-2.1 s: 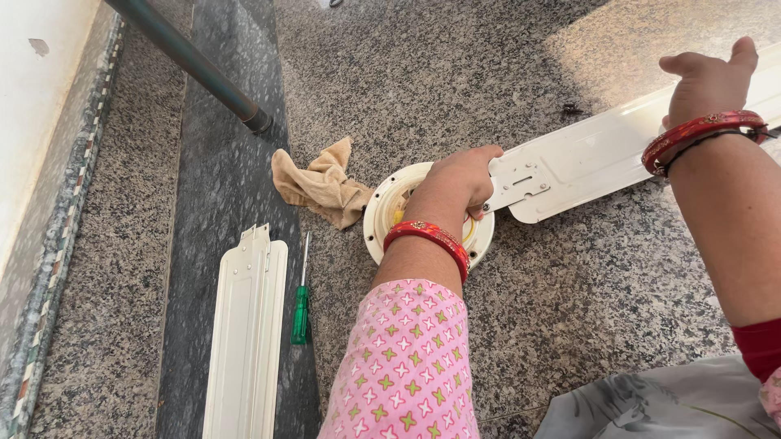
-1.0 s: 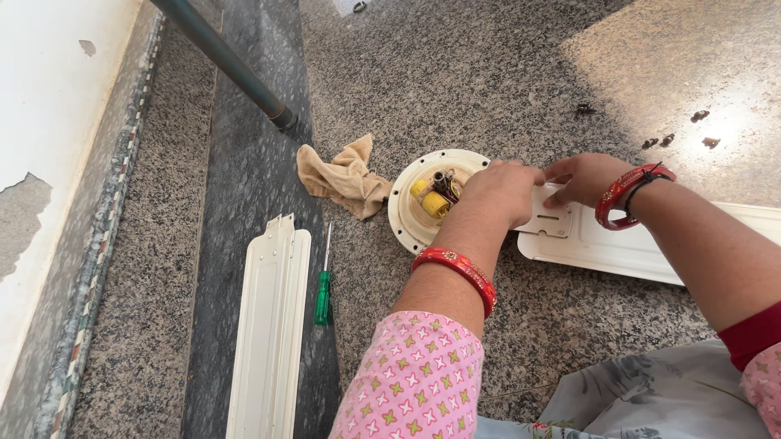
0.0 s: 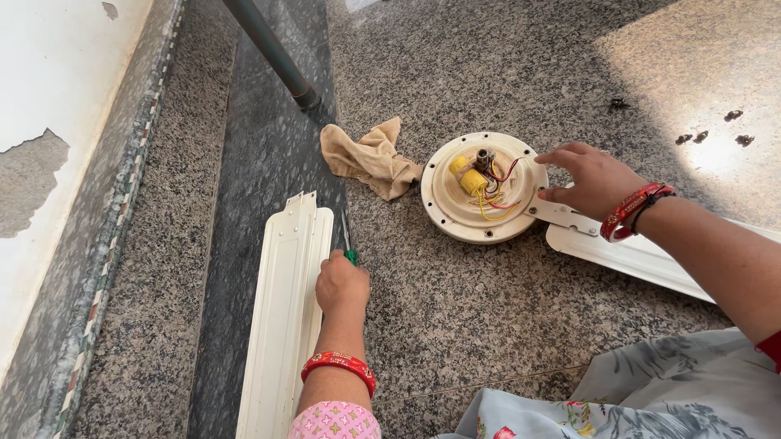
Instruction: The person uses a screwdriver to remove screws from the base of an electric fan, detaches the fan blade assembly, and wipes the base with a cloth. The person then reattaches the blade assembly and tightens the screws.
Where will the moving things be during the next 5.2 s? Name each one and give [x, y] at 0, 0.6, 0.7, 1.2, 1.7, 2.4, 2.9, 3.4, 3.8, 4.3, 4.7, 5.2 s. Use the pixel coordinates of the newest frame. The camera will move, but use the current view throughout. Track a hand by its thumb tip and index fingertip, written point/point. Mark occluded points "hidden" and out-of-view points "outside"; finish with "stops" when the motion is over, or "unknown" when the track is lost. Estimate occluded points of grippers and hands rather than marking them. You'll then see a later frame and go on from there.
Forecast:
cream fan motor with attached blade: [483, 187] [482, 183] [489, 183] [501, 188] [495, 187] [491, 187] [494, 183] [488, 181] [498, 191] [507, 207] [514, 220] [500, 206]
green-handled screwdriver: [349, 250] [504, 157] [534, 155] [554, 177] [562, 176] hidden hidden hidden hidden hidden hidden [551, 176]
left hand: [361, 269]/[342, 259] [481, 157]/[465, 150] [506, 153]/[494, 145] [533, 155]/[530, 147] [547, 144]/[539, 138] [563, 145]/[554, 141] [581, 151]/[567, 138] [595, 153]/[583, 144] [579, 173]/[566, 171] [598, 141]/[597, 127] [589, 145]/[584, 133] [585, 149]/[576, 145]
right hand: [538, 196]/[540, 160] [571, 204]/[575, 174] [574, 204]/[577, 174] [569, 215]/[564, 172] [565, 217]/[560, 178] [561, 219]/[556, 183] [561, 220]/[550, 190] [555, 219]/[556, 190] [551, 220]/[556, 191] [549, 220]/[547, 192] [548, 220]/[543, 189] [545, 208]/[543, 191]

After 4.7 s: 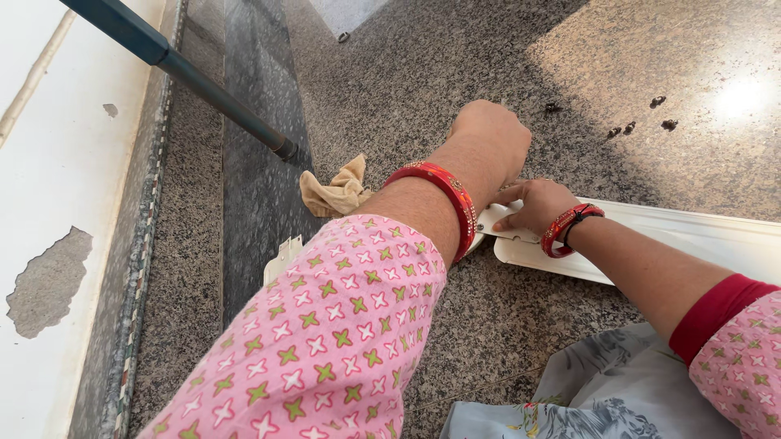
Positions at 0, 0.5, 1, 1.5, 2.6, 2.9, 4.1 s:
cream fan motor with attached blade: [464, 238] [449, 227] [451, 228] [439, 211] [435, 222] [435, 222] [455, 207]
green-handled screwdriver: hidden [485, 194] [434, 269] [434, 269] [465, 311] [463, 307] [496, 184]
left hand: [501, 166]/[499, 153] [500, 170]/[493, 166] [480, 186]/[479, 185] [438, 276]/[439, 272] [461, 334]/[452, 323] [447, 323]/[450, 314] [486, 160]/[484, 158]
right hand: [496, 232]/[489, 202] [492, 221]/[490, 203] [494, 214]/[487, 206] [487, 219]/[485, 204] [488, 313]/[464, 291] [492, 318]/[471, 297] [522, 227]/[507, 191]

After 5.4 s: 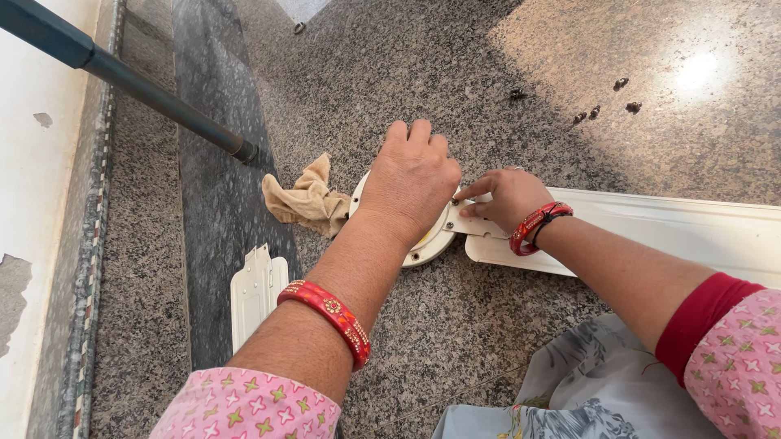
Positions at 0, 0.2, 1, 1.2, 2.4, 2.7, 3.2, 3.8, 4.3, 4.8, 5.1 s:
cream fan motor with attached blade: [415, 219] [415, 222] [415, 231] [416, 227] [403, 234] [406, 234] [407, 236] [412, 227] stops
left hand: [435, 179]/[429, 180] [446, 181]/[436, 182] [460, 188]/[454, 184] [468, 182]/[464, 179] [450, 201]/[432, 188] [448, 196]/[434, 190] [457, 195]/[443, 189] [440, 177]/[435, 178] [451, 170]/[440, 171] [443, 186]/[429, 188] [442, 190]/[427, 188]
right hand: [463, 216]/[460, 201] [461, 212]/[466, 202] [458, 211]/[471, 200] [458, 210]/[476, 201] [450, 218]/[474, 210] [453, 221]/[469, 212] [462, 211]/[479, 202] [466, 212]/[463, 203] [464, 216]/[465, 204] stops

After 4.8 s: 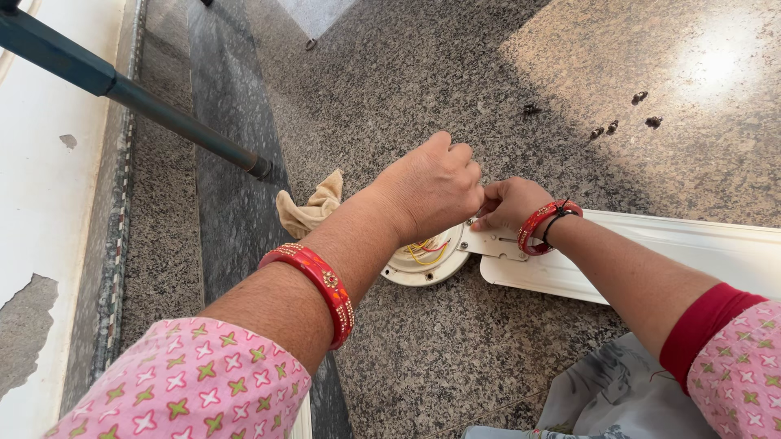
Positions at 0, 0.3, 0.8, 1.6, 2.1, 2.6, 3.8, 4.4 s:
left hand: [456, 200]/[442, 202] [455, 204]/[440, 202] [460, 207]/[445, 206] [457, 204]/[443, 206] [460, 208]/[441, 209] [470, 200]/[454, 201] [462, 202]/[448, 205] [477, 200]/[468, 200]

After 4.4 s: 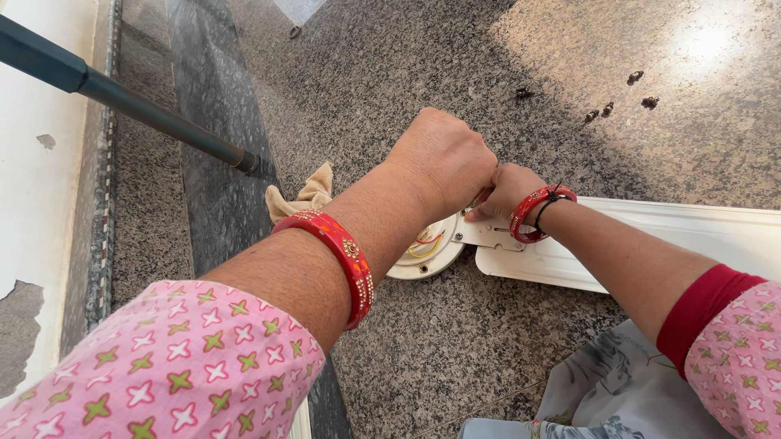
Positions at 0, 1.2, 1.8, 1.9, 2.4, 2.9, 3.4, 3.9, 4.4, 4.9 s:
cream fan motor with attached blade: [419, 235] [419, 229] [418, 231] [418, 230] [420, 232] [419, 214] [425, 232] [419, 228] [414, 221] [422, 228]
left hand: [472, 187]/[463, 187] [464, 188]/[458, 198] [465, 186]/[449, 183] [458, 179]/[446, 173] [456, 173]/[449, 170] [483, 177]/[483, 158] [464, 189]/[462, 173] [472, 179]/[463, 174] [470, 169]/[470, 170] [462, 175]/[462, 154]
right hand: [470, 223]/[480, 207] [471, 217]/[473, 201] [469, 219]/[472, 203] [468, 220]/[470, 205] [470, 218]/[472, 204] [459, 213]/[460, 192] [456, 209]/[458, 191] [477, 216]/[482, 199] [472, 214]/[473, 202] [454, 192]/[458, 171]

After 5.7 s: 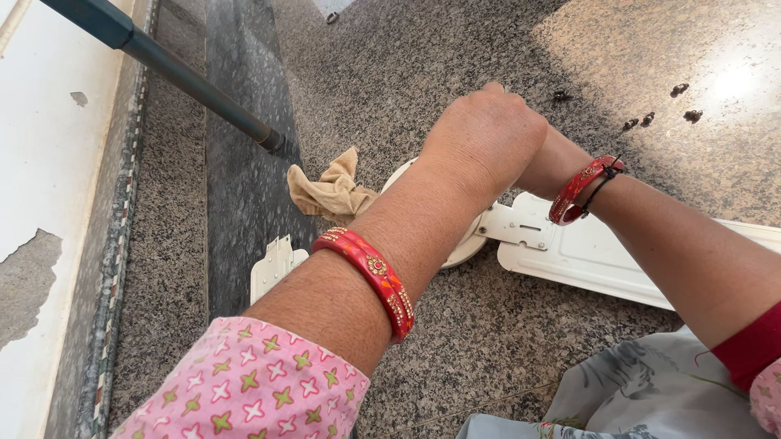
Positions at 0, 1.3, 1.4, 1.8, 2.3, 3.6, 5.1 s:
left hand: [505, 148]/[509, 135] [473, 168]/[481, 160] [470, 168]/[481, 159] [468, 161]/[477, 152] [477, 166]/[485, 159] [495, 159]/[496, 145] [510, 170]/[513, 152]
right hand: [482, 176]/[486, 159] [518, 221]/[494, 196] [518, 221]/[492, 195] [516, 223]/[493, 197] [515, 224]/[493, 199] [511, 220]/[501, 196] [497, 175]/[504, 179]

